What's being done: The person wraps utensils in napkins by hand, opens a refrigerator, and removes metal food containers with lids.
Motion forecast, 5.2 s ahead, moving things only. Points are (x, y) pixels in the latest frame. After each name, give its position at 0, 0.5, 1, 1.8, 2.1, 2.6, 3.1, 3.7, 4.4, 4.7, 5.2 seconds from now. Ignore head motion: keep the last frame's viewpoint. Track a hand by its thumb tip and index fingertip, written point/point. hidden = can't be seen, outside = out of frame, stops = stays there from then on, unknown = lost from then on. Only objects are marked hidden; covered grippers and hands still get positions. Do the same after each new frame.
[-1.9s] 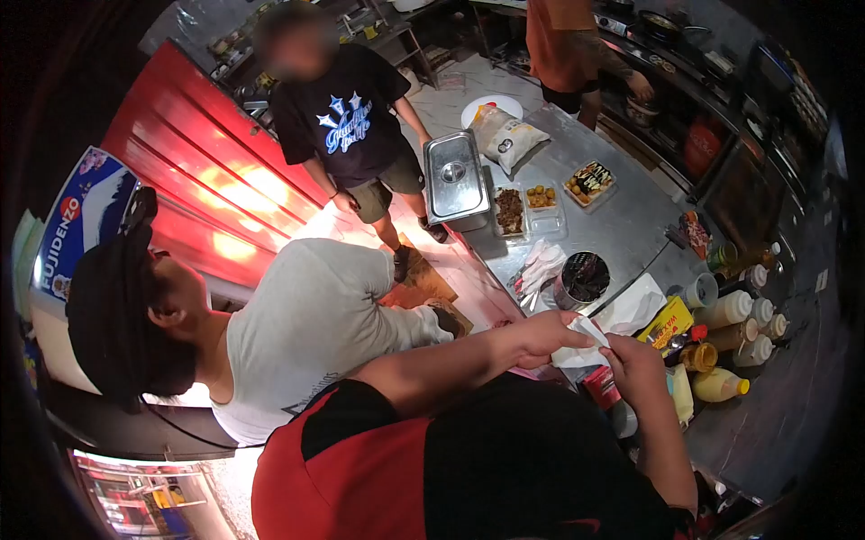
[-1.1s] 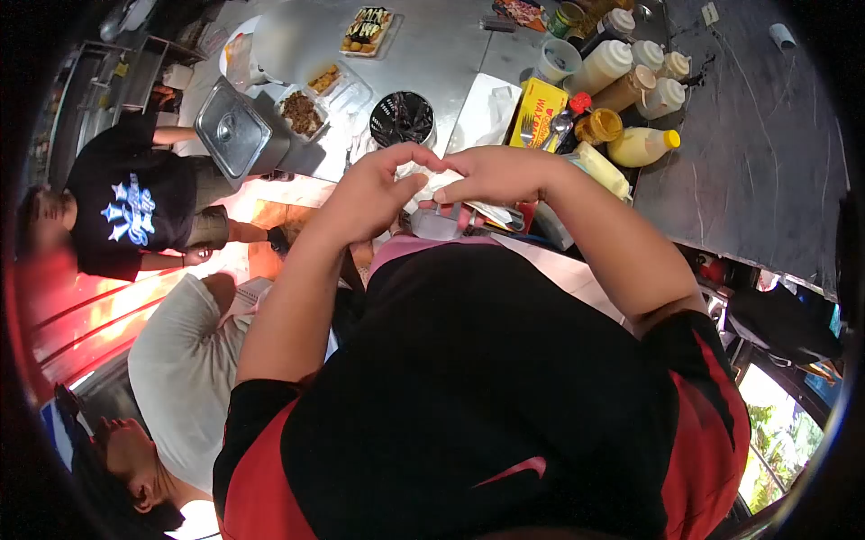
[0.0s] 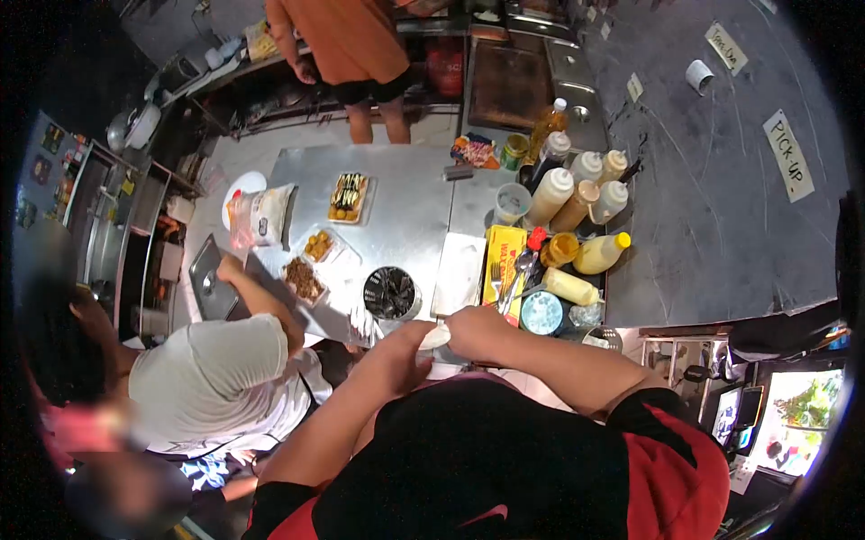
napkin-wrapped cutlery set: (435, 336) hidden hidden hidden hidden hidden (340, 369) (353, 314) hidden hidden hidden
left hand: (432, 362)/(436, 331) (448, 342)/(441, 332) (460, 362)/(458, 357) (389, 361)/(388, 350) (338, 355)/(339, 352) (344, 362)/(346, 358) (334, 361)/(335, 352) (336, 302)/(338, 280) (355, 327)/(351, 320) (337, 321)/(333, 319) (424, 353)/(422, 354)
right hand: (455, 341)/(457, 338) (460, 340)/(463, 340) (455, 376)/(452, 365) (393, 368)/(403, 365) (349, 371)/(353, 367) (343, 374)/(343, 373) (336, 384)/(342, 384) (359, 340)/(362, 348) (367, 334)/(375, 336) (403, 368)/(414, 374) (512, 293)/(519, 296)

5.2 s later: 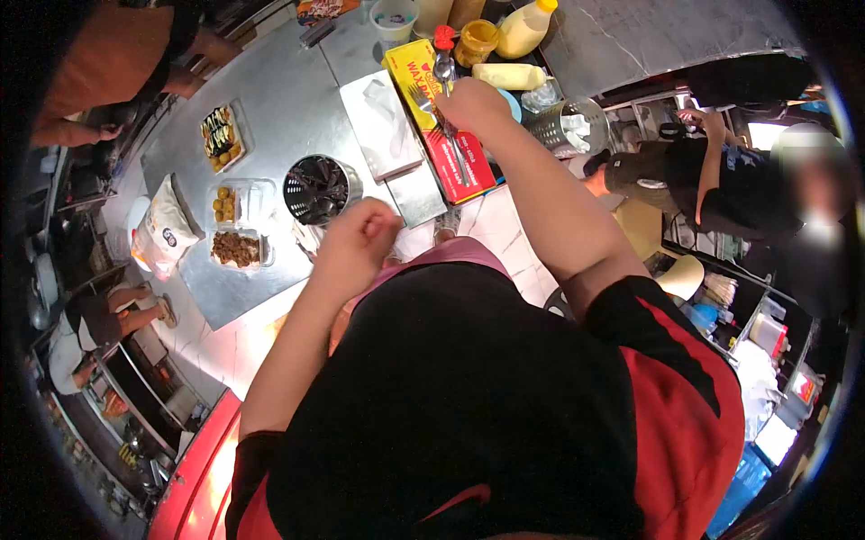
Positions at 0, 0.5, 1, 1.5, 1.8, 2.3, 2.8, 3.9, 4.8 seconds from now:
metal spoon: (450, 124) (443, 91) (441, 90) (440, 71) (452, 45) (463, 136) (469, 153) (488, 133) (506, 97)
metal fork: (450, 142) (450, 142) (444, 135) (450, 141) (450, 140) (456, 162) (454, 158) (478, 147) (488, 95)
left hand: (391, 223)/(389, 225) (453, 184)/(438, 194) (453, 163)/(444, 172) (462, 175)/(448, 186) (448, 177)/(435, 191) (446, 152)/(446, 166) (451, 157)/(461, 174) (469, 150)/(489, 176) (371, 87)/(351, 100)
right hand: (449, 104)/(458, 105) (440, 73)/(456, 69) (435, 73)/(445, 74) (432, 55)/(438, 58) (445, 25)/(447, 30) (461, 125)/(463, 132) (463, 133)/(461, 140) (473, 129)/(443, 165) (471, 112)/(478, 121)

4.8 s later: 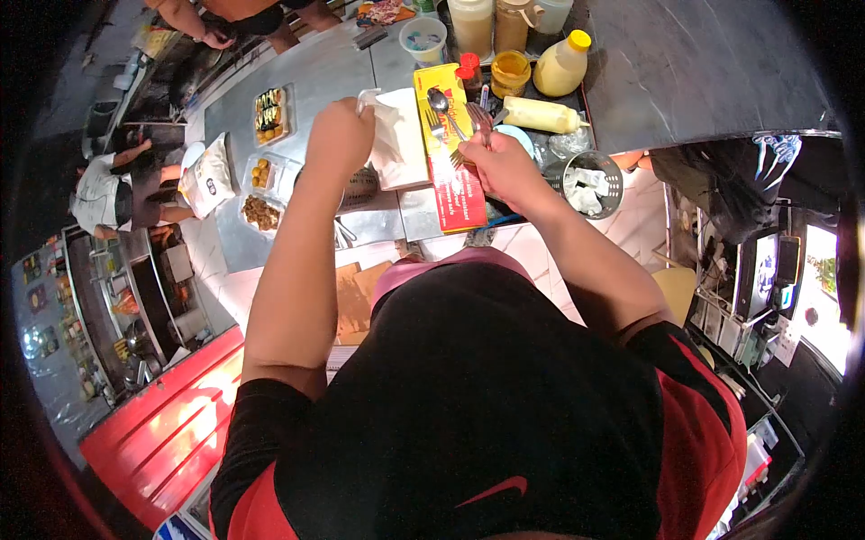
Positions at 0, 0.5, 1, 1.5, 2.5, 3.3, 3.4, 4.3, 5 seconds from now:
metal spoon: (485, 138) (472, 111) hidden hidden (194, 283) hidden hidden hidden hidden
metal fork: (482, 132) (467, 108) (378, 107) (385, 80) (193, 281) (256, 246) (264, 241) (269, 230) (212, 214)
white paper napkin: (383, 126) (346, 169) (292, 244) (261, 261) (259, 294) hidden hidden (241, 328) (229, 311)
white paper napkin: hidden hidden (387, 133) (377, 127) (206, 309) (251, 276) (252, 275) (240, 268) (223, 284)
left hand: (369, 110)/(356, 118) (294, 171)/(300, 160) (249, 238)/(259, 232) (230, 257)/(236, 247) (241, 267)/(254, 254) (222, 261)/(236, 251) (217, 260)/(231, 250) (212, 279)/(220, 261) (215, 290)/(226, 281)
right hand: (461, 147)/(467, 157) (440, 130)/(444, 136) (373, 129)/(399, 123) (377, 102)/(401, 100) (195, 308)/(204, 283) (250, 269)/(260, 247) (258, 266)/(268, 245) (260, 252)/(270, 238) (210, 243)/(218, 219)

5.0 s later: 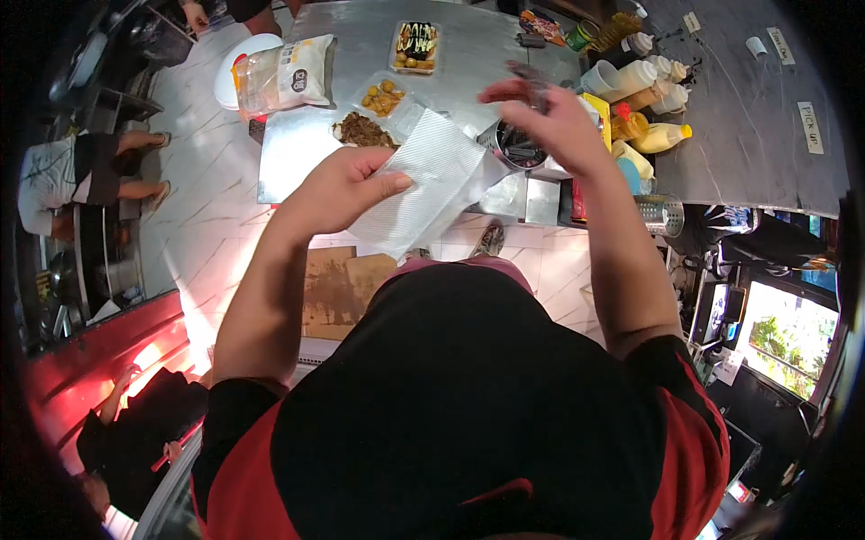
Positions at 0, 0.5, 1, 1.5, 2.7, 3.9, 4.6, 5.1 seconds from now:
metal spoon: hidden hidden hidden (440, 183) (434, 202) (444, 241) (443, 223) (451, 217)
metal fork: (535, 92) (491, 97) (498, 103) (435, 180) (428, 200) (442, 237) (440, 219) (448, 212)
white paper napkin: (439, 216) (428, 200) (393, 213) (387, 199) (400, 231) (398, 206) (399, 195) (397, 188)
white paper napkin: (422, 178) (405, 147) (414, 155) (389, 176) (393, 195) (434, 172) (435, 163) (443, 159)
left hand: (407, 180)/(415, 178) (316, 153)/(361, 133) (378, 162)/(381, 155) (363, 173)/(383, 153) (391, 169)/(404, 157) (427, 183)/(433, 156) (429, 163)/(448, 145) (433, 163)/(448, 146)
right hand: (500, 115)/(492, 98) (463, 122)/(462, 128) (484, 127)/(488, 130) (454, 196)/(441, 203) (451, 215)/(455, 227) (456, 163)/(446, 146) (481, 144)/(467, 123) (473, 145)/(463, 128)

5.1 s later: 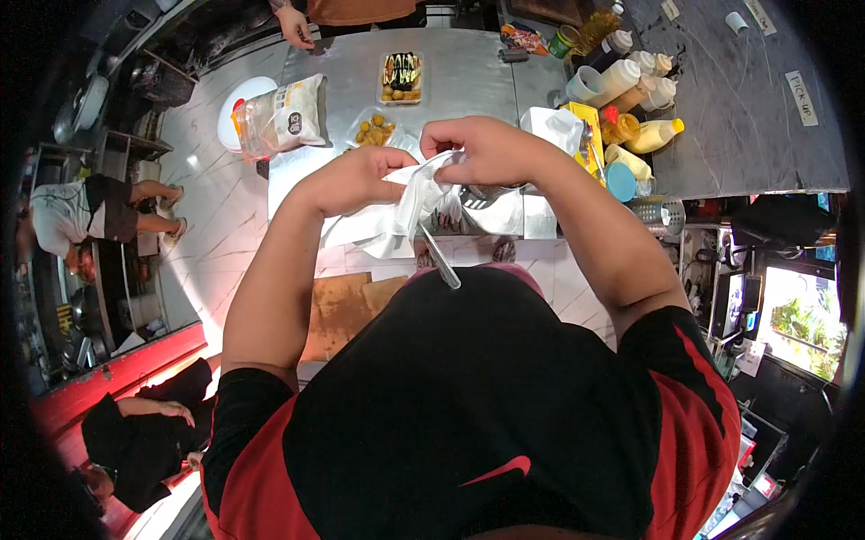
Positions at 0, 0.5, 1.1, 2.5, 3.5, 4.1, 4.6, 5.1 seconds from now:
metal spoon: (435, 248) (449, 230) (434, 201) (418, 223) (423, 221) (422, 226) (424, 230) (429, 230)
metal fork: (432, 244) (446, 227) (434, 201) (418, 223) (423, 221) (422, 226) (424, 230) (429, 230)
white paper napkin: (383, 227) (402, 214) (414, 221) (417, 249) (425, 246) (415, 249) (411, 249) (421, 240)
white paper napkin: (422, 196) (434, 173) (428, 185) (417, 239) (425, 240) (416, 242) (413, 244) (421, 236)
left hand: (413, 200)/(428, 181) (414, 174)/(424, 162) (410, 185)/(415, 166) (403, 210)/(416, 210) (419, 231)/(425, 222) (411, 232)/(423, 220) (402, 231)/(418, 219) (412, 237)/(427, 227)
right hand: (448, 179)/(437, 164) (481, 119)/(471, 110) (445, 203)/(434, 185) (426, 231)/(439, 234) (432, 219)/(439, 232) (434, 233)/(447, 234) (435, 241)/(439, 235) (448, 237)/(446, 225)

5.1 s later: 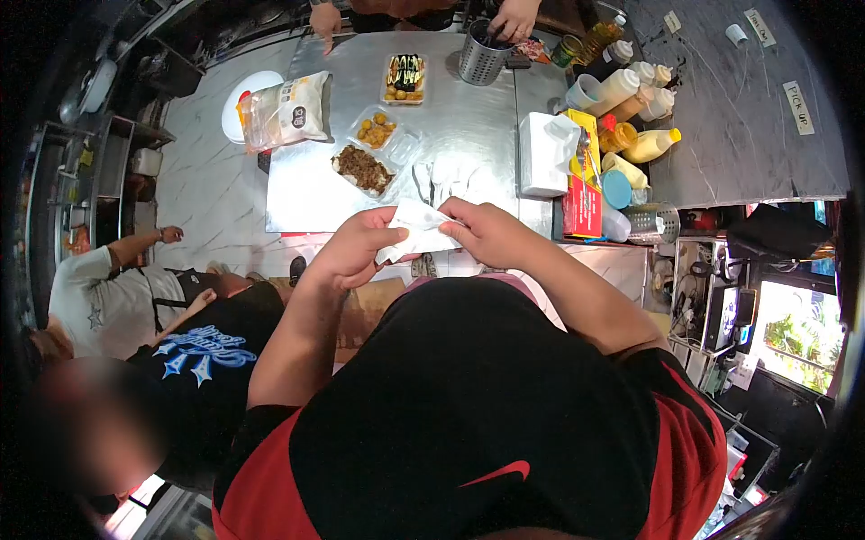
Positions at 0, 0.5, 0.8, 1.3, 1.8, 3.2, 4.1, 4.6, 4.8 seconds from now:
metal spoon: (424, 224) (426, 218) (440, 217) (514, 213) (544, 215) (547, 207) (455, 212) (457, 203) (457, 203)
metal fork: (424, 224) (426, 218) (440, 217) (514, 213) (544, 215) (547, 207) (455, 212) (457, 203) (457, 203)
white paper napkin: (416, 234) (418, 221) (436, 217) (512, 213) (543, 215) (547, 203) (456, 209) (456, 195) (456, 195)
white paper napkin: (416, 229) (418, 219) (436, 217) (512, 213) (543, 215) (547, 203) (456, 209) (456, 195) (456, 195)
left hand: (407, 230)/(423, 221) (414, 214)/(424, 204) (437, 213)/(441, 208) (517, 216)/(516, 205) (544, 224)/(542, 211) (551, 167)/(547, 187) (448, 155)/(436, 176) (429, 198)/(415, 187) (433, 207)/(417, 188)
right hand: (443, 231)/(442, 221) (462, 235)/(452, 221) (471, 239)/(466, 226) (522, 233)/(519, 226) (549, 232)/(564, 240) (541, 231)/(547, 234) (459, 224)/(463, 235) (464, 207)/(465, 211) (462, 208)/(468, 209)

